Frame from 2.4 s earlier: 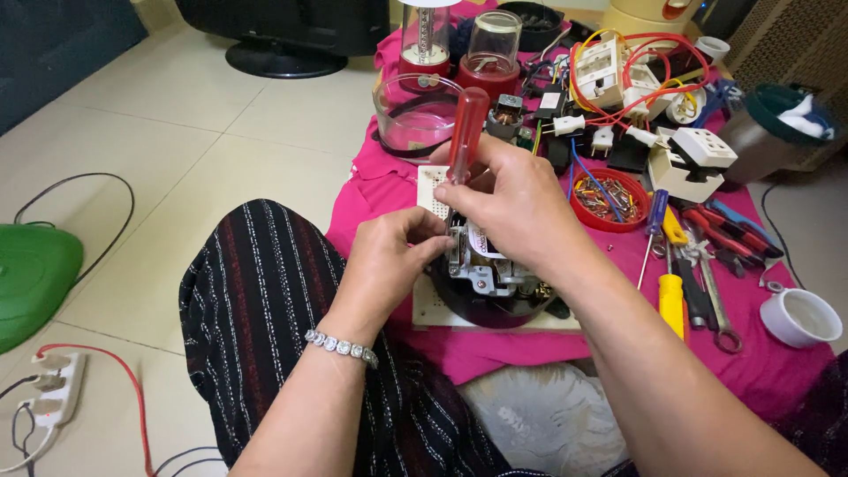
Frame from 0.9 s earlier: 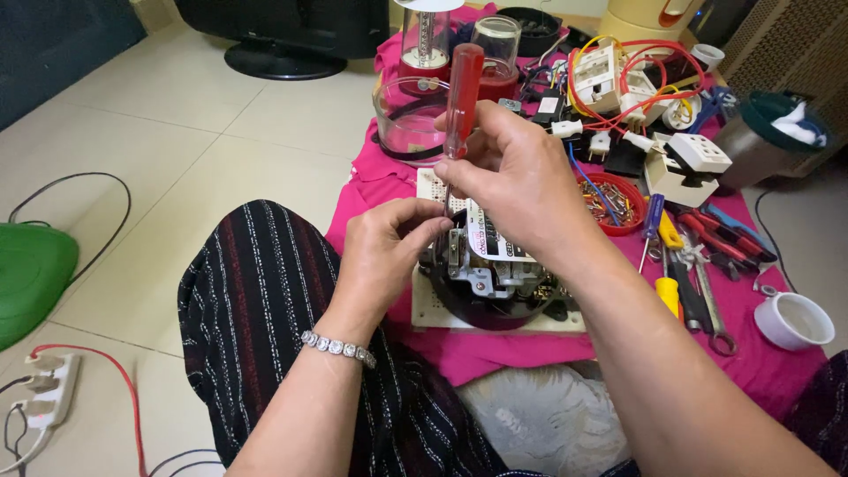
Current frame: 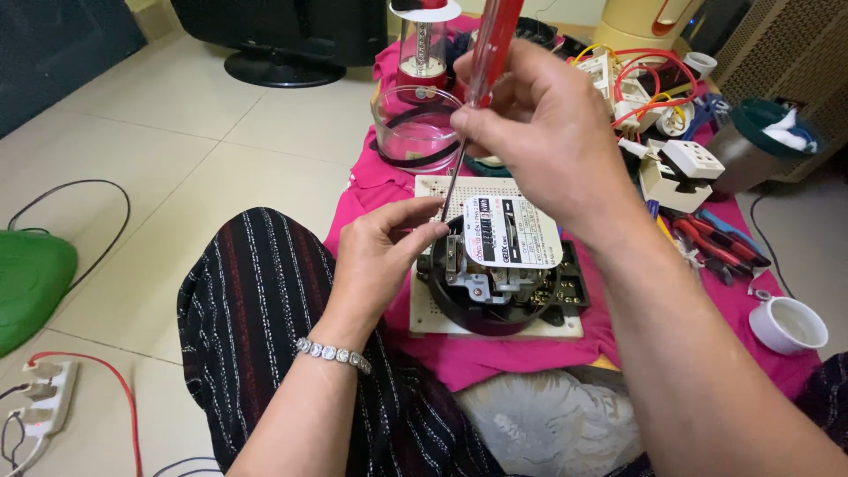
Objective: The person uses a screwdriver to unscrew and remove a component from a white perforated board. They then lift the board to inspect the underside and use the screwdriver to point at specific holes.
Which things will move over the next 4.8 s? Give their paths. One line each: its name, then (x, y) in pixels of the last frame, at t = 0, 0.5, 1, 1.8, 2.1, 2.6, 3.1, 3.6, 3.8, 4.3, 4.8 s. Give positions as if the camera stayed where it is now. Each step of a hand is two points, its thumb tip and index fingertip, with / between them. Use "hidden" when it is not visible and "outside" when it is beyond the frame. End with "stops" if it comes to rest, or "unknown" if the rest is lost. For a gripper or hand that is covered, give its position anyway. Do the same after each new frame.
red-handled screwdriver: (476, 99) (504, 79) (735, 69) (583, 161) (577, 201) (594, 261) (589, 249) (582, 233) stops
black electric meter with white faceplate: (496, 269) (496, 269) (496, 269) (496, 269) (496, 269) (496, 269) (556, 258) (545, 261) stops
left hand: (440, 234)/(439, 202) (436, 231)/(436, 214) (609, 214)/(604, 202) (518, 209)/(536, 213) (495, 168)/(508, 158) (411, 247)/(412, 247) (440, 248)/(434, 258) (437, 245)/(431, 258) (441, 244)/(431, 257) (436, 241)/(430, 255) (432, 238)/(424, 257)
right hand: (466, 125)/(460, 73) (494, 90)/(488, 30) (701, 95)/(714, 74) (571, 168)/(586, 156) (569, 192)/(584, 184) (591, 255)/(594, 234) (589, 255)/(591, 233) (575, 247)/(582, 254) (564, 258)/(572, 272) (562, 256)/(574, 274) (575, 261)/(576, 279)

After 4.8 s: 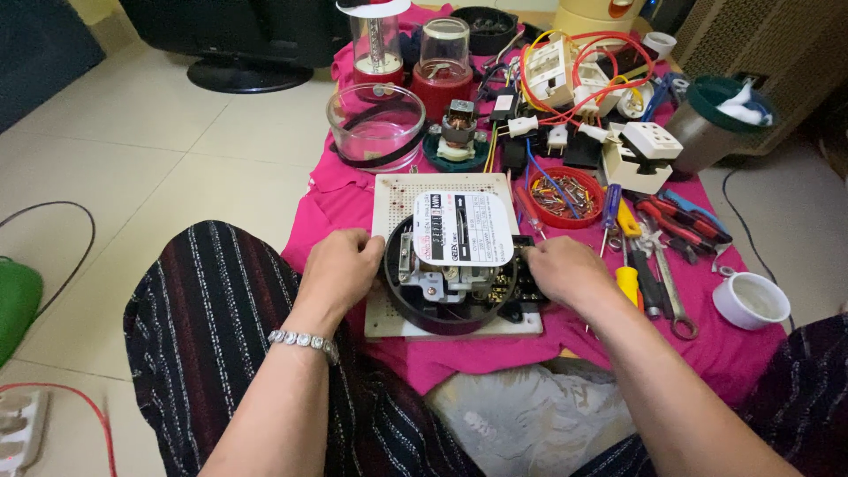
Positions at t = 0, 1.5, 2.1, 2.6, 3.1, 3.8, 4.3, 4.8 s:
black electric meter with white faceplate: (456, 265) (475, 208) (545, 173) (552, 177) (540, 184) (540, 186) (537, 188) (516, 189)
small brass bracket: hidden hidden (386, 282) (388, 279) (387, 282) hidden hidden (482, 224)
left hand: (377, 243)/(374, 262) (403, 230)/(409, 240) (369, 248)/(376, 243) (397, 294)/(381, 272) (384, 278)/(378, 276) (386, 273)/(364, 266) (408, 282)/(377, 261) (403, 220)/(382, 210)
right hand: (528, 254)/(534, 272) (543, 199)/(536, 215) (613, 186)/(615, 204) (617, 196)/(617, 209) (606, 201)/(604, 211) (607, 203)/(601, 212) (606, 205)/(601, 218) (584, 202)/(582, 218)

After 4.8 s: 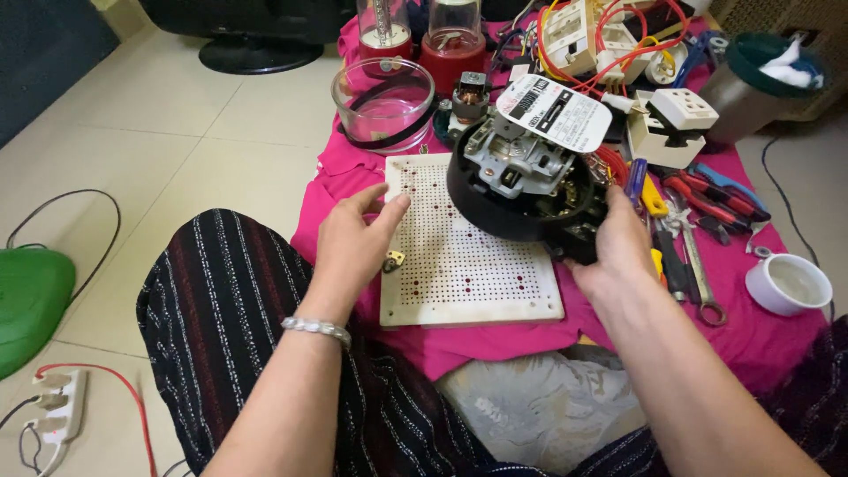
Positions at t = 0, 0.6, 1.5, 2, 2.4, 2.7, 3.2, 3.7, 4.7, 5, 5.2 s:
black electric meter with white faceplate: (530, 164) (398, 173) (343, 178) (321, 174) (363, 185) (397, 184) (395, 183) (366, 189) stops
white perforated board: (464, 244) (464, 244) (455, 231) (527, 190) (575, 181) (578, 175) (574, 172) (576, 175) (549, 191) (566, 191) (562, 199)
small brass bracket: (394, 260) (394, 260) (394, 260) (394, 260) (394, 260) (394, 260) (394, 260) (394, 260) (394, 260) (476, 216) (469, 222)
left hand: (410, 201)/(389, 191) (337, 173)/(372, 168) (279, 180)/(311, 185) (256, 176)/(285, 178) (300, 198)/(330, 188) (337, 178)/(368, 177) (343, 161)/(358, 177) (324, 165)/(321, 191) (446, 183)/(450, 176) (490, 235)/(477, 207) (483, 236)/(479, 217)
right hand: (606, 176)/(605, 194) (467, 193)/(483, 202) (514, 211)/(520, 230) (609, 174)/(603, 189) (665, 161)/(646, 178) (667, 160)/(647, 175) (664, 156)/(657, 171) (665, 160)/(643, 176) (629, 167)/(620, 186) (649, 170)/(640, 184) (649, 172)/(642, 183)

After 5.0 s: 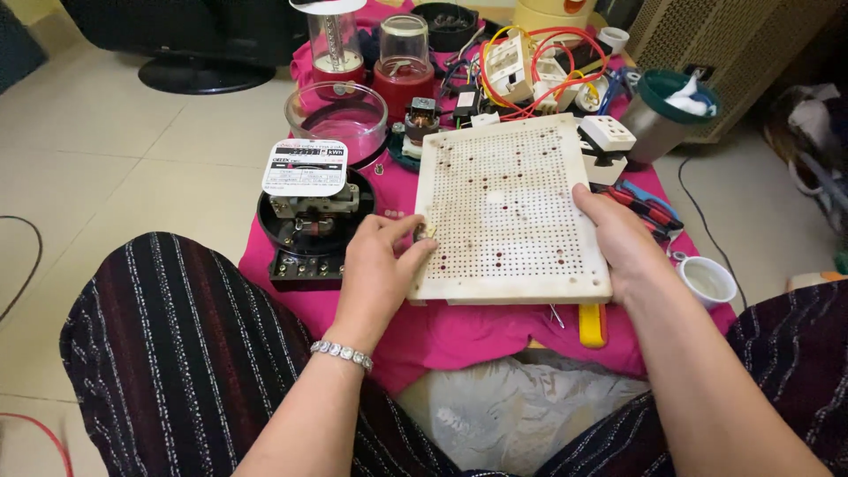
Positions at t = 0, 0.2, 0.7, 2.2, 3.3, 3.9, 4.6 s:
white perforated board: (505, 207) (501, 214) (486, 212) (497, 198) (497, 206) (449, 155) (424, 157)
small brass bracket: (423, 232) (413, 239) hidden (433, 235) (516, 174) (576, 231) hidden
left hand: (436, 249)/(423, 223) (429, 250)/(425, 232) (413, 249)/(401, 238) (425, 223)/(433, 228) (427, 228)/(423, 211) (385, 215)/(396, 199) (379, 207)/(390, 193)
right hand: (573, 187)/(568, 200) (573, 189)/(569, 198) (555, 193)/(551, 201) (447, 248)/(440, 225) (527, 176)/(527, 159) (591, 225)/(582, 225) (535, 234)/(531, 235)

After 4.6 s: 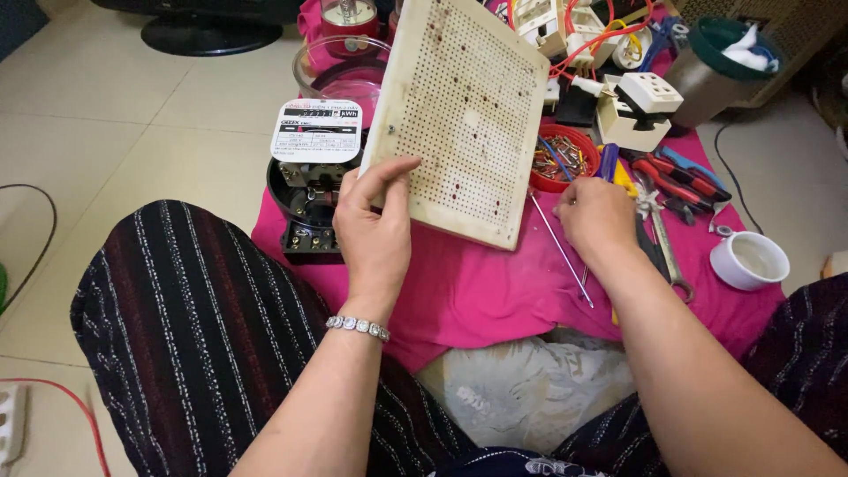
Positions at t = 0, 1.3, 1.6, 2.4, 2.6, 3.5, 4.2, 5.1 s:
red-handled screwdriver: (546, 223) (546, 223) (546, 223) (546, 223) (546, 223) (562, 225) (626, 189) (627, 155)
white perforated board: (460, 119) (460, 118) (459, 121) (461, 123) (460, 123) (462, 112) (489, 149) (498, 259)
blue-handled screwdriver: (606, 170) (606, 170) (606, 170) (606, 170) (606, 170) (606, 170) (617, 189) (613, 159)
left hand: (408, 177)/(420, 160) (406, 176)/(418, 158) (403, 181)/(415, 160) (403, 184)/(414, 162) (402, 183)/(414, 161) (375, 158)/(385, 133) (384, 162)/(373, 111) (372, 157)/(389, 164)
right hand: (570, 210)/(565, 210) (585, 200)/(587, 204) (616, 188)/(616, 191) (683, 216)/(701, 226) (705, 219)/(720, 222) (552, 240)/(554, 243) (599, 228)/(609, 238) (599, 187)/(604, 191)

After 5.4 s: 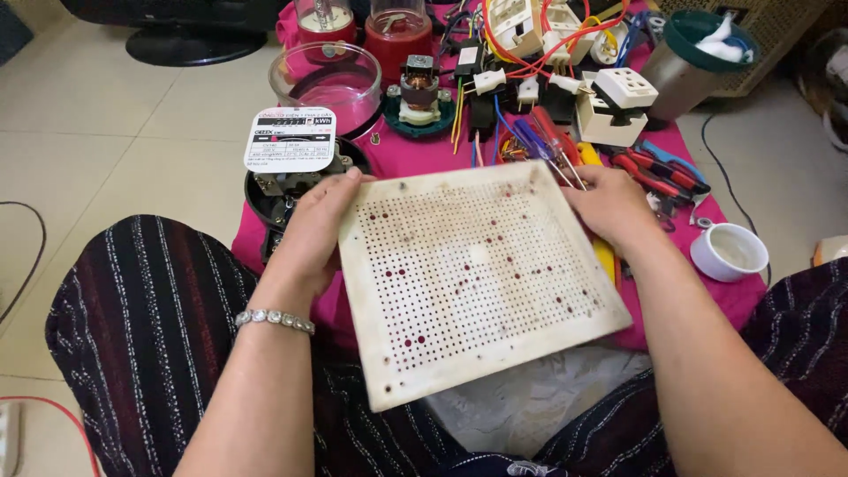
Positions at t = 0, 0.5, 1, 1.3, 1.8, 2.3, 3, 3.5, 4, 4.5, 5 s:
red-handled screwdriver: (563, 155) (596, 148) (669, 90) (689, 91) (659, 160) (599, 212) (626, 184) (600, 232) (554, 166) (592, 151) (627, 161)
white perforated board: (477, 268) (460, 266) (460, 266) (456, 267) (461, 267) (461, 268) (460, 268) (460, 266) (465, 270) (476, 238) (495, 236)
blue-handled screwdriver: (545, 155) (579, 145) (664, 68) (630, 78) (600, 194) (592, 170) (624, 211) (581, 229) (587, 240) hidden hidden
left hand: (351, 168)/(367, 178) (354, 171)/(360, 174) (348, 182)/(370, 190) (347, 184)/(366, 191) (355, 178)/(357, 185) (353, 180)/(355, 185) (350, 186)/(369, 191) (367, 184)/(360, 185) (380, 192)/(379, 200) (374, 178)/(374, 191) (395, 177)/(393, 175)
right hand: (556, 195)/(559, 177) (598, 173)/(596, 172) (662, 89)/(651, 84) (629, 115)/(617, 118) (594, 129)/(607, 141) (610, 208)/(586, 197) (617, 171)/(603, 155) (597, 183)/(573, 151) (549, 181)/(556, 171) (561, 172)/(569, 168) (580, 169)/(590, 163)

